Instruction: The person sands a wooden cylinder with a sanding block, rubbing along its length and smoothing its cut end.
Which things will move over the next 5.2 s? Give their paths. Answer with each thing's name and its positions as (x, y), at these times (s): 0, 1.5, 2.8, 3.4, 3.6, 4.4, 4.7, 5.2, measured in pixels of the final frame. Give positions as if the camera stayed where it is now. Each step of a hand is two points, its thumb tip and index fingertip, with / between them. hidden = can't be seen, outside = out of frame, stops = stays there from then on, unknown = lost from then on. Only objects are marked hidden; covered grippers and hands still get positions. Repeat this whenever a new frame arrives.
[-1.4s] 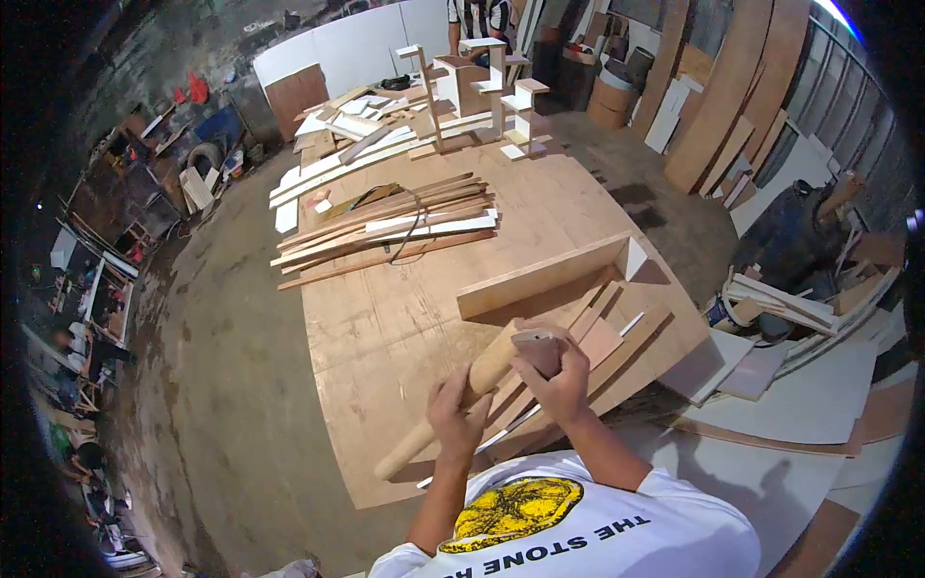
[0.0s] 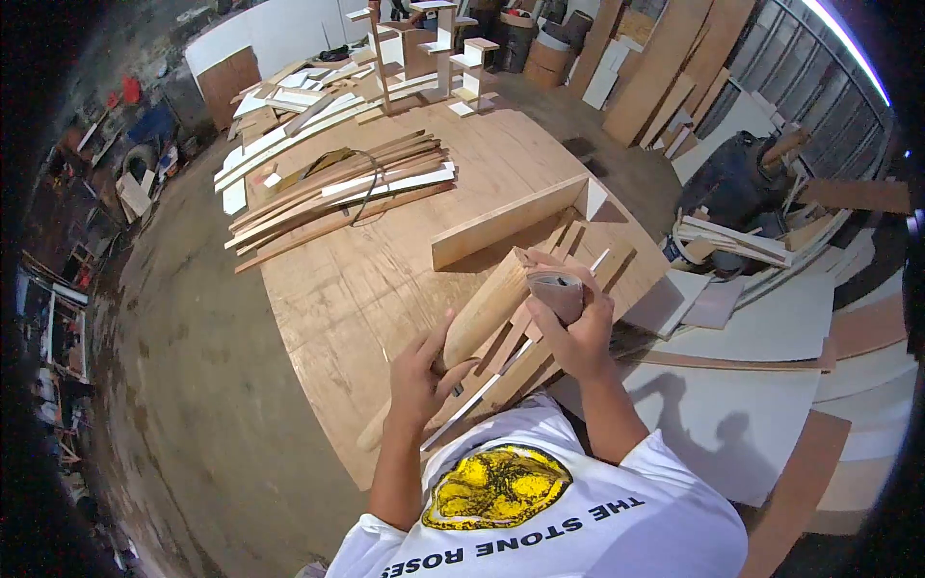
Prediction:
long wooden cylinder: (470, 332) (439, 379) (433, 385) (433, 389) (437, 390) (452, 381) (460, 372) (477, 353)
folded sandpaper block: (556, 293) (470, 351) (484, 348) (479, 339) (465, 374) (498, 333) (510, 325) (513, 336)
left hand: (473, 363)/(449, 310) (443, 408)/(421, 364) (439, 417)/(411, 380) (444, 419)/(414, 383) (448, 417)/(419, 380) (456, 417)/(434, 376) (462, 409)/(442, 369) (485, 387)/(462, 344)
right hand: (531, 305)/(541, 267) (466, 355)/(456, 345) (472, 349)/(469, 333) (465, 348)/(453, 331) (459, 371)/(448, 360) (489, 334)/(483, 319) (502, 323)/(498, 310) (505, 332)/(497, 321)

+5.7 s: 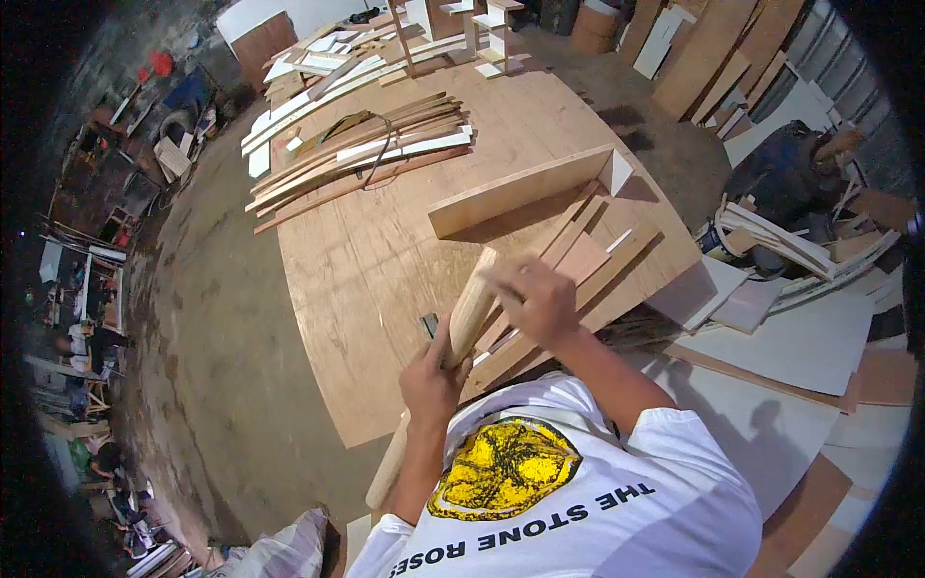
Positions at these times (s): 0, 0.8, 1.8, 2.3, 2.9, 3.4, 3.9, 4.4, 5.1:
long wooden cylinder: (464, 324) (528, 286) (537, 256) (504, 243) (405, 275) (373, 323) (357, 352) (341, 364) (394, 347)
folded sandpaper block: (504, 288) (578, 232) (614, 205) (596, 218) (491, 250) (452, 316) (427, 351) (412, 366) (477, 356)
left hand: (470, 358)/(446, 314) (534, 320)/(512, 277) (509, 300)/(498, 263) (490, 266)/(462, 240) (398, 290)/(371, 266) (393, 336)/(350, 297) (376, 380)/(337, 339) (371, 395)/(318, 332) (410, 366)/(384, 321)
right hand: (498, 287)/(488, 273) (568, 230)/(568, 216) (593, 230)/(593, 188) (561, 268)/(562, 197) (452, 283)/(459, 220) (402, 349)/(413, 295) (379, 372)/(392, 323) (366, 391)/(376, 336) (423, 371)/(453, 326)

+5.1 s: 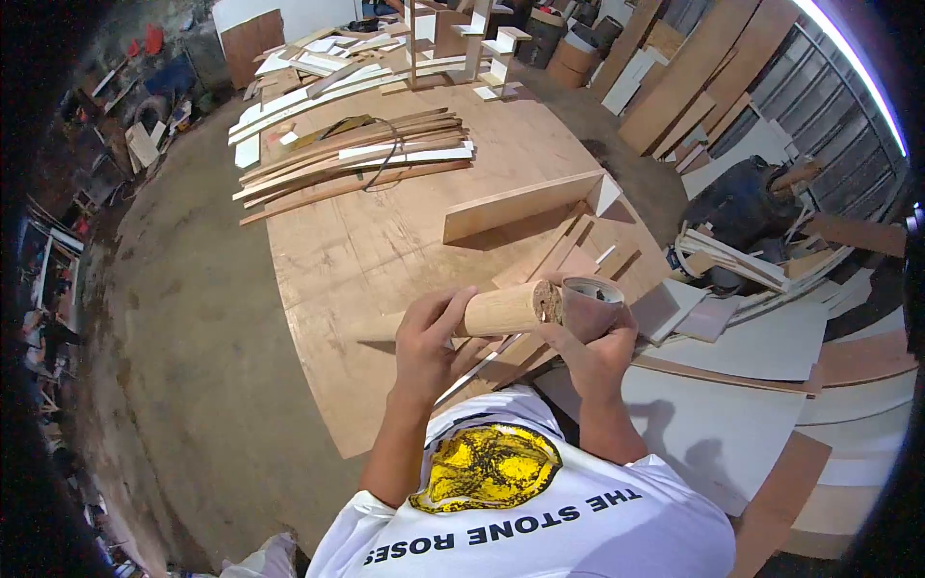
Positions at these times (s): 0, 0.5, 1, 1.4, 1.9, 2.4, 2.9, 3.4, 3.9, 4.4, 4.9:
long wooden cylinder: (488, 314) (480, 302) (460, 321) (451, 327) (443, 342) (440, 347) (443, 349) (437, 313) (456, 251) (557, 262) (610, 267)
folded sandpaper block: (590, 306) (593, 282) (510, 284) (487, 292) (512, 289) (468, 337) (486, 302) (521, 262) (574, 257) (616, 264) (670, 265)
left hand: (482, 341)/(471, 291) (489, 330)/(470, 282) (476, 339)/(447, 313) (466, 346)/(437, 324) (458, 360)/(428, 337) (454, 363)/(428, 338) (454, 372)/(426, 348) (449, 356)/(411, 324) (465, 283)/(439, 237) (553, 269)/(538, 213) (631, 279)/(621, 241)
right hand: (537, 326)/(564, 285) (546, 300)/(568, 262) (493, 280)/(499, 258) (477, 292)/(474, 280) (496, 289)/(497, 272) (463, 333)/(456, 321) (477, 299)/(476, 289) (506, 263)/(509, 245) (539, 283)/(548, 211) (596, 279)/(594, 239) (654, 273)/(657, 245)

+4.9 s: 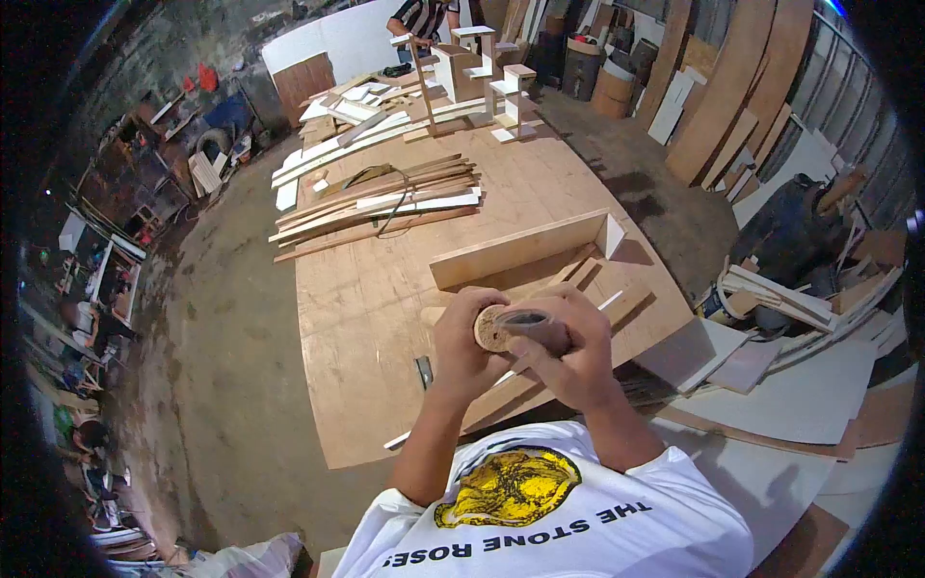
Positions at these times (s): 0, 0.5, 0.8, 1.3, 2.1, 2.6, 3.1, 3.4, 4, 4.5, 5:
long wooden cylinder: (488, 328) (481, 317) (492, 308) (497, 302) (495, 305) (494, 309) (552, 292) (547, 293) (558, 308) (558, 316) (569, 336)
folded sandpaper block: (535, 331) (583, 324) (595, 319) (599, 308) (598, 311) (605, 317) (587, 325) (589, 305) (606, 303) (608, 322) (612, 325)
left hand: (522, 342)/(502, 301) (571, 323)/(557, 292) (582, 314)/(572, 281) (584, 293)/(571, 268) (586, 309)/(573, 279) (584, 324)/(572, 291) (577, 303)/(559, 275) (568, 301)/(555, 274) (581, 314)/(567, 284) (581, 324)/(567, 293) (589, 342)/(579, 310)
right hand: (509, 340)/(514, 308) (558, 318)/(564, 302) (572, 315)/(577, 300) (578, 303)/(586, 287) (577, 304)/(583, 290) (584, 304)/(589, 290) (564, 321)/(570, 305) (565, 302)/(572, 286) (581, 294)/(588, 283) (585, 314)/(591, 305) (585, 322)/(593, 310)

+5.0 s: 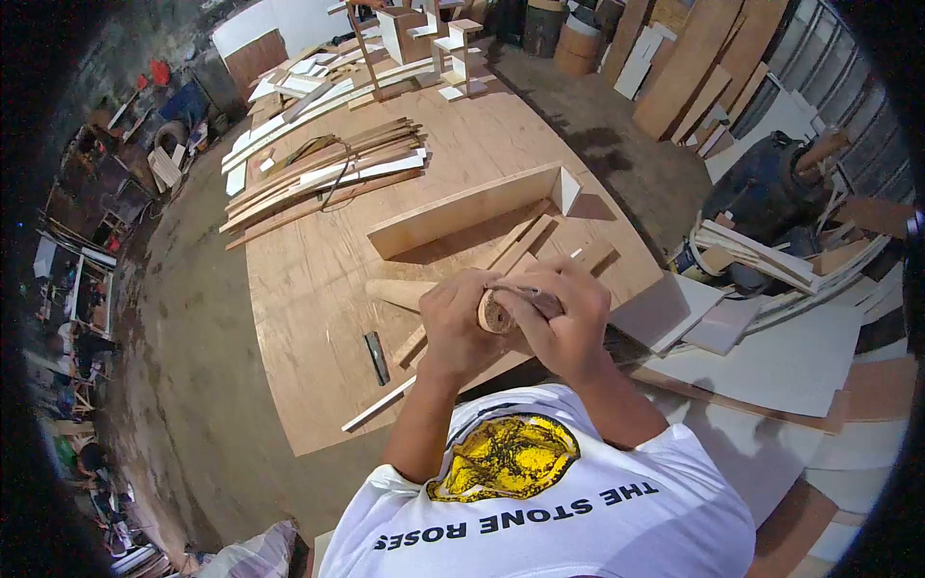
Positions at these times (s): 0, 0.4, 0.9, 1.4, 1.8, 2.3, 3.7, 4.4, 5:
long wooden cylinder: (491, 312) (505, 315) (505, 310) (502, 304) (504, 295) (505, 298) (506, 314) (493, 300) (494, 306)
folded sandpaper block: (535, 301) (538, 292) (541, 295) (547, 316) (541, 323) (547, 311) (538, 287) (542, 291) (526, 263)
left hand: (519, 318)/(499, 282) (522, 318)/(510, 289) (529, 322)/(515, 282) (529, 316)/(516, 280) (529, 311)/(515, 275) (529, 312)/(518, 277) (531, 326)/(518, 286) (527, 316)/(502, 274) (516, 312)/(499, 274)
right hand: (500, 298)/(508, 283) (511, 288)/(514, 274) (512, 288)/(520, 276) (519, 308)/(520, 291) (518, 312)/(522, 300) (518, 306)/(522, 294) (511, 278)/(518, 269) (509, 282)/(520, 274) (501, 262)/(509, 254)

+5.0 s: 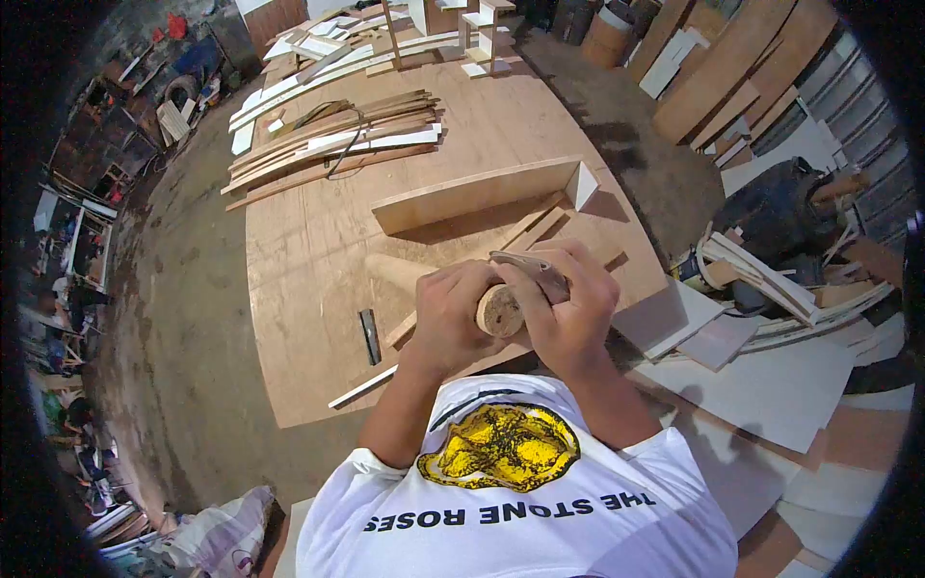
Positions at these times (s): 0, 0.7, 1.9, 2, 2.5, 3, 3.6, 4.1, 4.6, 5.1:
long wooden cylinder: (497, 311) (462, 326) (350, 275) (347, 273) (415, 346) (391, 340) (402, 363) (347, 299) (358, 299) (411, 347)
folded sandpaper block: (538, 275) (491, 297) (408, 331) (417, 335) (437, 352) (419, 364) (393, 354) (394, 344) (414, 352) (462, 331)
left hand: (519, 319)/(507, 279) (496, 334)/(482, 294) (453, 356)/(445, 315) (446, 350)/(438, 306) (447, 360)/(441, 322) (421, 366)/(414, 325) (435, 382)/(430, 342) (439, 379)/(434, 344) (453, 382)/(457, 353) (444, 365)/(417, 315)
right hand: (511, 270)/(521, 263) (465, 289)/(472, 276) (400, 329)/(387, 302) (411, 332)/(396, 304) (422, 345)/(414, 320) (402, 358)/(394, 337) (381, 354)/(367, 325) (381, 339)/(374, 320) (397, 346)/(397, 330) (436, 336)/(443, 308)

